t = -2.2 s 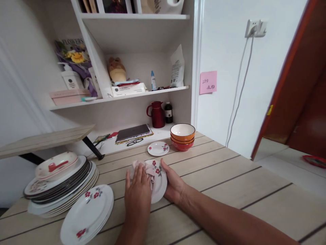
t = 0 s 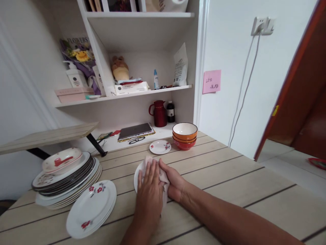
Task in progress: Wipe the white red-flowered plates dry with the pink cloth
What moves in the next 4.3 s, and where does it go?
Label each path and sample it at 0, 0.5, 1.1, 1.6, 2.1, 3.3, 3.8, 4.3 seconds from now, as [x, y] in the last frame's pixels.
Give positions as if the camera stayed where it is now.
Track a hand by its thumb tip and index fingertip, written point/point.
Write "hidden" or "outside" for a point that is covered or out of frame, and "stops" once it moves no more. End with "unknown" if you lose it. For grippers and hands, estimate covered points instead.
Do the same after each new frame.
pink cloth: [158, 177] [162, 179] [151, 175] [156, 182] [150, 179] [148, 180] hidden hidden
white red-flowered plate: [149, 178] [150, 176] [156, 171] [163, 168] [166, 154] [161, 148] stops
white red-flowered plate: [91, 208] [91, 208] [91, 208] [91, 208] [91, 208] [91, 208] [91, 208] [114, 183]
left hand: [157, 181]/[159, 163] [160, 186]/[163, 168] [156, 184]/[153, 171] [159, 186]/[158, 173] [153, 185]/[152, 173] [155, 186]/[155, 176] unknown
right hand: [159, 160]/[148, 166] [160, 160]/[149, 169] [161, 160]/[158, 159] [165, 167]/[164, 161] [169, 155]/[171, 155] [162, 155]/[163, 152] [100, 200]/[112, 193] [124, 175]/[124, 169]

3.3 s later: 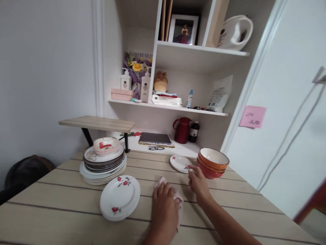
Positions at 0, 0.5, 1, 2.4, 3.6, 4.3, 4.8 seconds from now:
pink cloth: [169, 191] hidden hidden [188, 191] [182, 187] [188, 192] [180, 190]
white red-flowered plate: [120, 196] [120, 196] [139, 180] [178, 194] [187, 188] [187, 187] [190, 189]
right hand: [186, 171]/[187, 169] [128, 191]/[138, 189] [148, 177]/[149, 170] [193, 182]/[178, 184] [198, 179]/[184, 175] stops

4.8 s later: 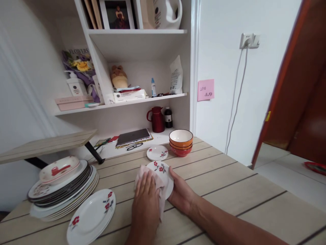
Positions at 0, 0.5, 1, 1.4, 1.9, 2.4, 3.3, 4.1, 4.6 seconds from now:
pink cloth: [154, 183] [154, 182] [167, 188] [165, 190] [166, 184] [156, 186] [162, 185] [159, 182] [151, 180]
white red-flowered plate: [159, 180] [158, 183] [157, 179] [154, 184] [160, 174] [154, 195] [159, 180] [156, 185] [161, 180]
left hand: [155, 190]/[156, 176] [154, 187]/[153, 172] [168, 202]/[175, 185] [164, 195]/[169, 180] [164, 197]/[171, 181] [159, 193]/[164, 177] [163, 199]/[171, 183] [160, 194]/[167, 182] [156, 190]/[158, 180]
right hand: [167, 166]/[154, 170] [165, 168]/[153, 171] [169, 165]/[156, 173] [165, 169]/[153, 178] [172, 162]/[158, 168] [162, 172]/[151, 180] [169, 166]/[156, 173] [167, 166]/[153, 176] [169, 167]/[157, 169]

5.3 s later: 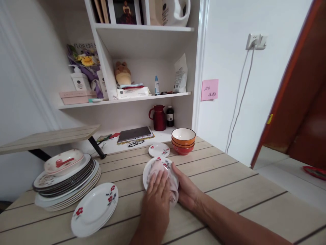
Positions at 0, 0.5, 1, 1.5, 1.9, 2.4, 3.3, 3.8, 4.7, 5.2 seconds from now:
pink cloth: [164, 178] [156, 177] [152, 180] [151, 178] [162, 180] [161, 182] [152, 180] [154, 178] [157, 182] [165, 181]
white red-flowered plate: [159, 176] [163, 175] [162, 176] [160, 184] [157, 184] [159, 179] [158, 184] [158, 187] [160, 181] [155, 185]
left hand: [167, 192]/[170, 181] [161, 188]/[164, 177] [157, 183]/[155, 172] [157, 181]/[155, 167] [166, 191]/[170, 175] [162, 188]/[166, 174] [154, 182]/[153, 167] [155, 182]/[155, 167] [158, 182]/[155, 166] [166, 190]/[171, 179]
right hand: [171, 164]/[158, 170] [172, 163]/[159, 166] [171, 163]/[160, 165] [167, 166]/[155, 170] [168, 165]/[154, 174] [170, 164]/[157, 169] [166, 166]/[154, 170] [165, 168]/[153, 173] [167, 165]/[155, 169] [167, 166]/[155, 175]

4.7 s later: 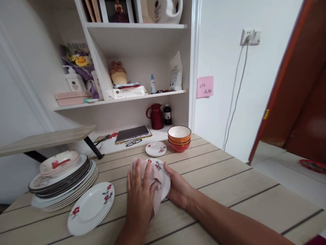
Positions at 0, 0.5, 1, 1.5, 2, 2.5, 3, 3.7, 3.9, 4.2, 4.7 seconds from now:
pink cloth: [152, 180] [159, 178] [160, 175] [155, 173] [149, 175] [148, 174] [155, 176] [154, 176] [152, 176] [158, 176] [160, 178]
white red-flowered plate: [155, 179] [150, 183] [152, 179] [159, 172] [157, 176] [156, 179] [152, 182] [156, 179] [158, 172] [154, 176] [153, 176]
left hand: [153, 179]/[150, 164] [161, 187]/[166, 176] [158, 188]/[163, 176] [156, 187]/[160, 175] [151, 183]/[153, 170] [150, 181]/[152, 168] [153, 184]/[160, 168] [150, 182]/[155, 167] [148, 185]/[154, 171] [154, 184]/[161, 168] [159, 187]/[166, 172]
right hand: [162, 163]/[150, 167] [162, 163]/[150, 173] [166, 161]/[151, 169] [169, 159]/[155, 163] [166, 160]/[152, 164] [164, 161]/[152, 166] [163, 162]/[149, 169] [165, 161]/[152, 165] [167, 159]/[153, 162] [162, 163]/[151, 167] [164, 162]/[151, 168]

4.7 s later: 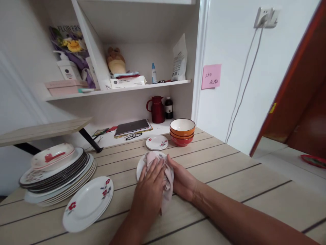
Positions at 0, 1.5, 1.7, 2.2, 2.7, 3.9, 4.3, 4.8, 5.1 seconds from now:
pink cloth: [161, 173] [152, 176] [153, 176] [162, 169] [145, 182] [141, 191] [163, 166] [147, 177] [159, 175]
white red-flowered plate: [154, 171] [155, 176] [155, 175] [165, 164] [149, 174] hidden [151, 176] [156, 184] [156, 179]
left hand: [161, 182]/[168, 167] [151, 173]/[151, 159] [156, 176]/[155, 160] [133, 165]/[129, 159] [142, 171]/[152, 167] unknown
right hand: [166, 156]/[152, 162] [167, 156]/[150, 162] [161, 163]/[153, 162] [167, 157]/[163, 154] [153, 172]/[158, 153] [147, 218]/[141, 197] [164, 165]/[165, 155] [157, 177]/[143, 172] [168, 178]/[152, 174]

